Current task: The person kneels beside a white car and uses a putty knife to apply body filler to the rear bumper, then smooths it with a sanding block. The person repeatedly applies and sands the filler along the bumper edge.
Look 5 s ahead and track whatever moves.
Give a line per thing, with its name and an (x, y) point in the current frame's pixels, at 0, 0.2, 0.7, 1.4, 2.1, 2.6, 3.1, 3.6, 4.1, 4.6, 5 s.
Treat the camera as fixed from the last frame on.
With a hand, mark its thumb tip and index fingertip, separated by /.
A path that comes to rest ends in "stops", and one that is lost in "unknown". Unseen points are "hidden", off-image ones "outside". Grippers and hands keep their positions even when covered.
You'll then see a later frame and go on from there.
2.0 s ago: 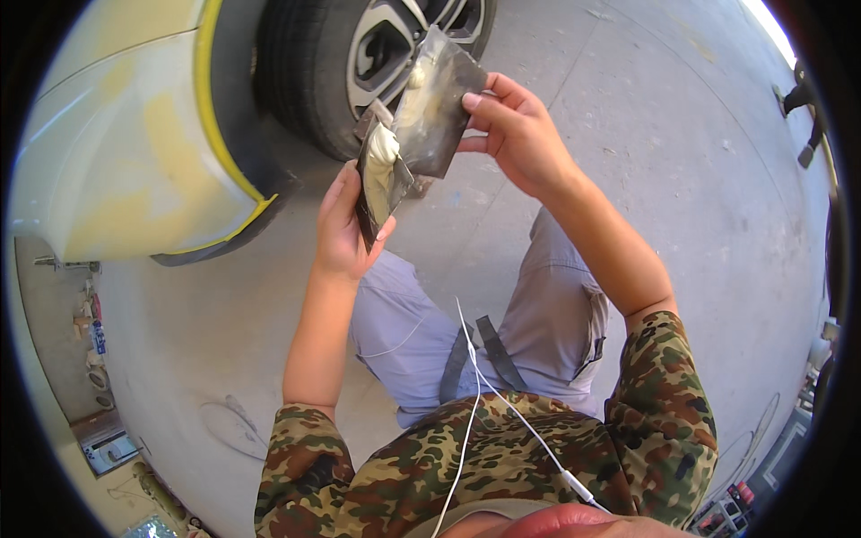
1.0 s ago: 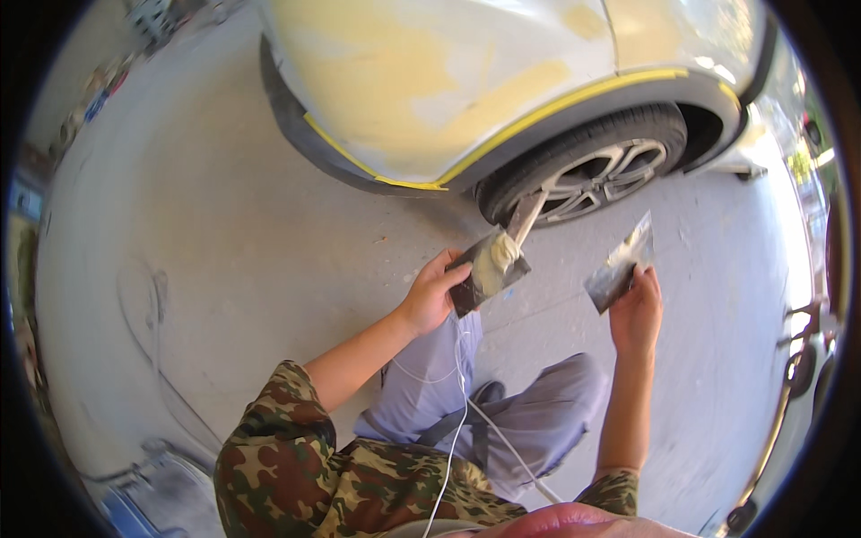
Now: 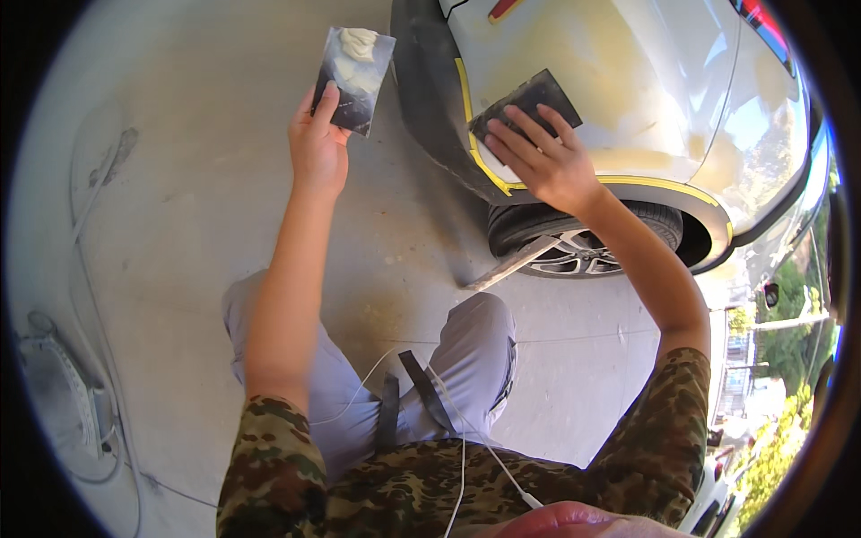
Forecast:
metal putty plate with a blob of filler: (352, 81) (346, 86) (356, 89) (345, 84) (347, 87) (346, 86) (364, 87) (450, 113) (464, 114) (363, 74) (359, 75)
dark flat metal putty spreader: (525, 114) (534, 101) (554, 108) (535, 98) (536, 104) (541, 116) (548, 121) (549, 144) (489, 150) (531, 88) (543, 95)
left hand: (329, 87)/(342, 73) (322, 93)/(332, 80) (332, 94)/(347, 84) (319, 82)/(333, 68) (322, 83)/(334, 70) (321, 83)/(334, 72) (341, 87)/(359, 76) (422, 115)/(441, 101) (427, 112)/(446, 92) (331, 68)/(351, 56) (330, 64)/(351, 51)
right hand: (518, 157)/(497, 136) (527, 146)/(507, 125) (542, 145)/(522, 121) (528, 141)/(505, 117) (528, 145)/(505, 122) (531, 154)/(510, 131) (539, 158)/(516, 135) (559, 165)/(545, 134) (515, 175)/(497, 143) (516, 135)/(497, 110) (524, 142)/(502, 117)

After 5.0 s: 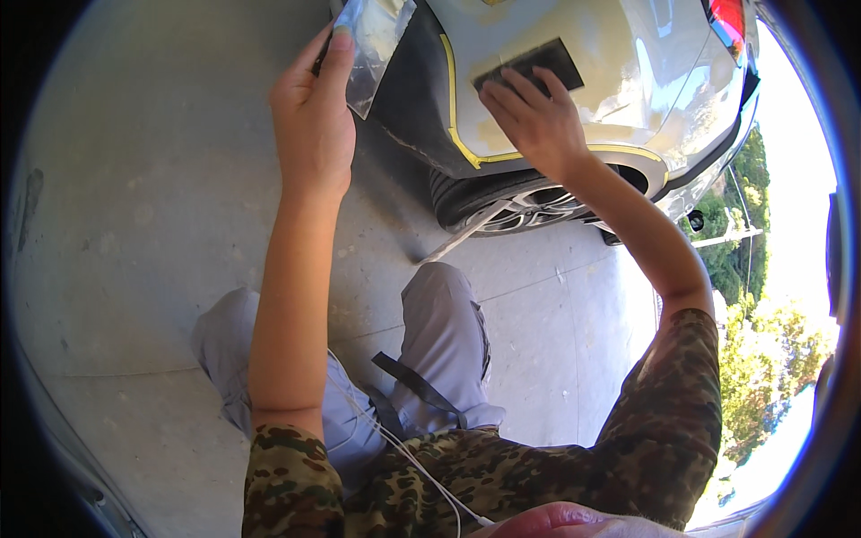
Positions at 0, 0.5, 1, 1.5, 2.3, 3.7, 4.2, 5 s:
metal putty plate with a blob of filler: (369, 48) (372, 49) (397, 61) (418, 75) (460, 77) (405, 60) (430, 69) (430, 75)
dark flat metal putty spreader: (529, 75) (521, 101) (532, 45) (551, 118) (541, 125) (565, 33) (600, 114) (601, 94)
left hand: (343, 33)/(350, 19) (349, 37)/(354, 30) (377, 50)/(382, 44) (399, 68)/(401, 62) (443, 79)/(441, 63) (385, 53)/(381, 46) (409, 63)/(405, 52) (406, 62)/(405, 52)
right hand: (507, 119)/(486, 95) (508, 141)/(490, 120) (515, 93)/(492, 68) (539, 154)/(520, 133) (550, 145)/(540, 118) (544, 77)/(524, 52) (581, 146)/(567, 126) (582, 129)/(568, 104)

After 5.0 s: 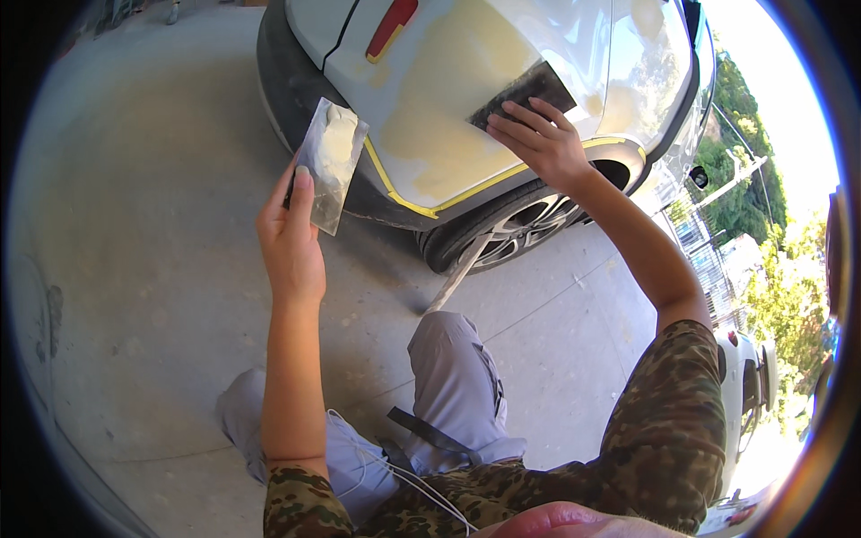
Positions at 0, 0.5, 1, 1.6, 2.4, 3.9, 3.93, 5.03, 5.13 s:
metal putty plate with a blob of filler: (330, 164) (337, 166) (327, 163) (364, 167) (280, 158) (291, 174) (291, 174) (301, 163) (295, 164)
dark flat metal putty spreader: (523, 102) (530, 52) (515, 75) (486, 154) (461, 92) (443, 157) (445, 161) (434, 102) (435, 124)
left hand: (297, 167)/(308, 148) (304, 169)/(318, 149) (295, 170)/(308, 150) (337, 178)/(346, 156) (249, 163)/(261, 140) (259, 162)/(269, 147) (259, 162)/(269, 146) (273, 165)/(280, 149) (269, 165)/(276, 150)
right hand: (519, 145)/(492, 127) (515, 97)/(491, 73) (505, 118)/(481, 98) (500, 168)/(491, 145) (436, 124)/(417, 100) (434, 190)/(417, 173) (436, 195)/(418, 178) (420, 144)/(404, 126) (423, 167)/(408, 149)

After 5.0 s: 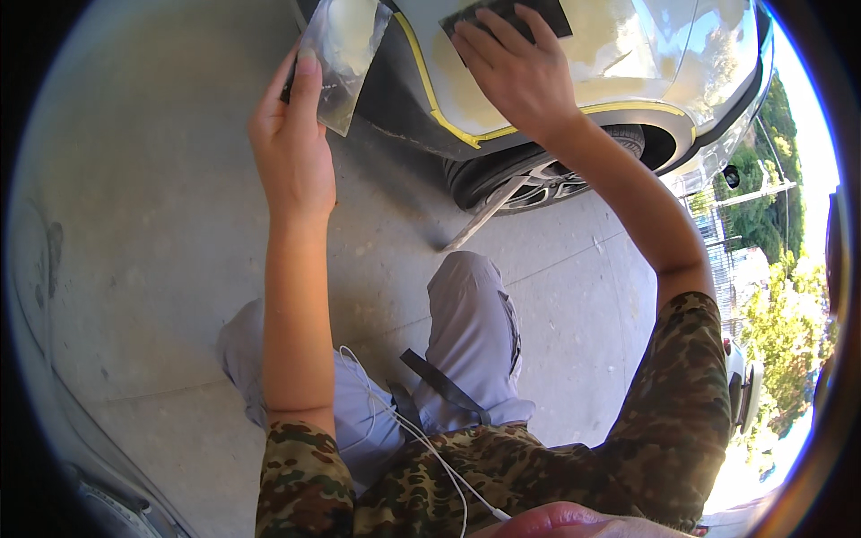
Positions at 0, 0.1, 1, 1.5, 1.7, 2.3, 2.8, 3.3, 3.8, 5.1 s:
metal putty plate with a blob of filler: (342, 59) (334, 60) (355, 56) (351, 60) (362, 62) (366, 69) (356, 64) (346, 64) (353, 69) (453, 94)
dark flat metal putty spreader: (507, 20) (502, 45) (533, 111) (526, 58) (522, 102) (508, 107) (535, 116) (514, 122) (518, 132) (541, 100)
left hand: (307, 54)/(316, 43) (303, 55)/(311, 45) (321, 56)/(329, 44) (318, 59)/(328, 47) (328, 57)/(337, 41) (334, 63)/(343, 48) (321, 59)/(333, 45) (308, 56)/(320, 43) (318, 62)/(334, 49) (425, 91)/(422, 73)
right hand: (483, 62)/(468, 39) (481, 88)/(467, 66) (517, 149)/(495, 126) (506, 100)/(484, 73) (508, 139)/(488, 116) (494, 141)/(479, 124) (514, 153)/(500, 132) (500, 160)/(485, 140) (505, 166)/(491, 149) (549, 120)/(549, 90)

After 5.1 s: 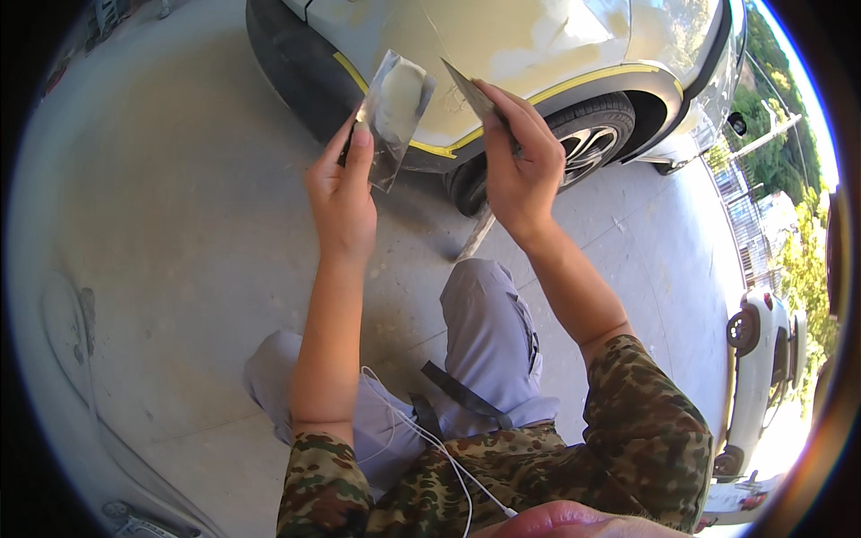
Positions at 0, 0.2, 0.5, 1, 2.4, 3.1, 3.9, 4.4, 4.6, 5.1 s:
metal putty plate with a blob of filler: (393, 118) (409, 125) (359, 110) (281, 111) (314, 109) (396, 123) (449, 146) (431, 111) (246, 107) (221, 135)
dark flat metal putty spreader: (478, 100) (452, 103) (447, 127) outside (490, 15) (550, 94) (540, 159) (478, 164) (484, 151) (464, 116)
left hand: (360, 126)/(364, 106) (382, 131)/(386, 107) (326, 123)/(338, 103) (243, 129)/(262, 105) (277, 123)/(296, 105) (349, 133)/(373, 110) (415, 149)/(428, 136) (386, 140)/(391, 121) (224, 138)/(233, 114) (181, 148)/(206, 118)
right hand: (493, 117)/(481, 88) (466, 121)/(452, 93) (473, 144)/(450, 124) (448, 7)/outside (478, 59)/(449, 36) (555, 124)/(552, 96) (548, 162)/(535, 135) (497, 171)/(484, 148) (487, 175)/(469, 158) (449, 153)/(429, 139)

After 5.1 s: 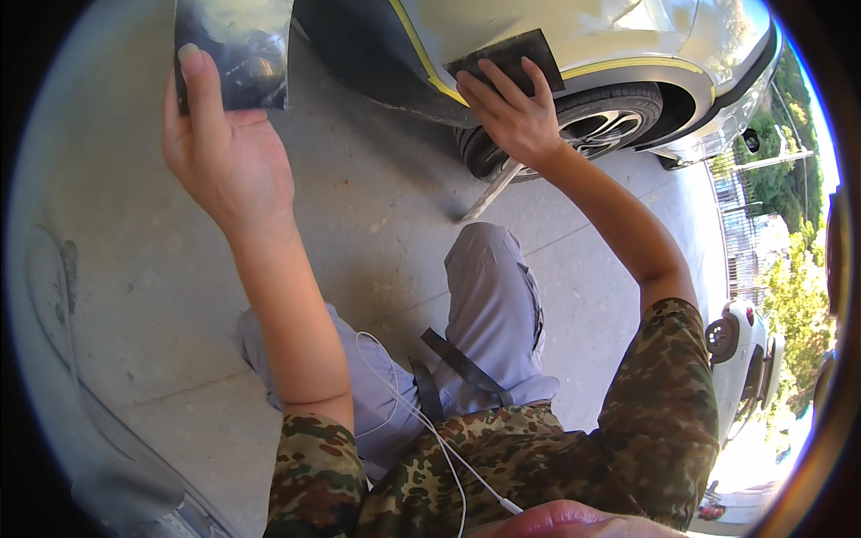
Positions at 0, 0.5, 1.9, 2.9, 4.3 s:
metal putty plate with a blob of filler: (233, 43) (265, 32) (596, 257) hidden (600, 268)
dark flat metal putty spreader: (506, 71) (524, 105) (632, 221) (632, 272) (599, 298)
left hand: (178, 54)/(215, 25) (212, 45)/(242, 15) (593, 239)/(602, 242) (576, 240)/(583, 248) (597, 268)/(588, 264)
right hand: (482, 107)/(464, 89) (508, 144)/(490, 122) (641, 214)/(632, 214) (644, 272)/(638, 266) (591, 310)/(603, 299)

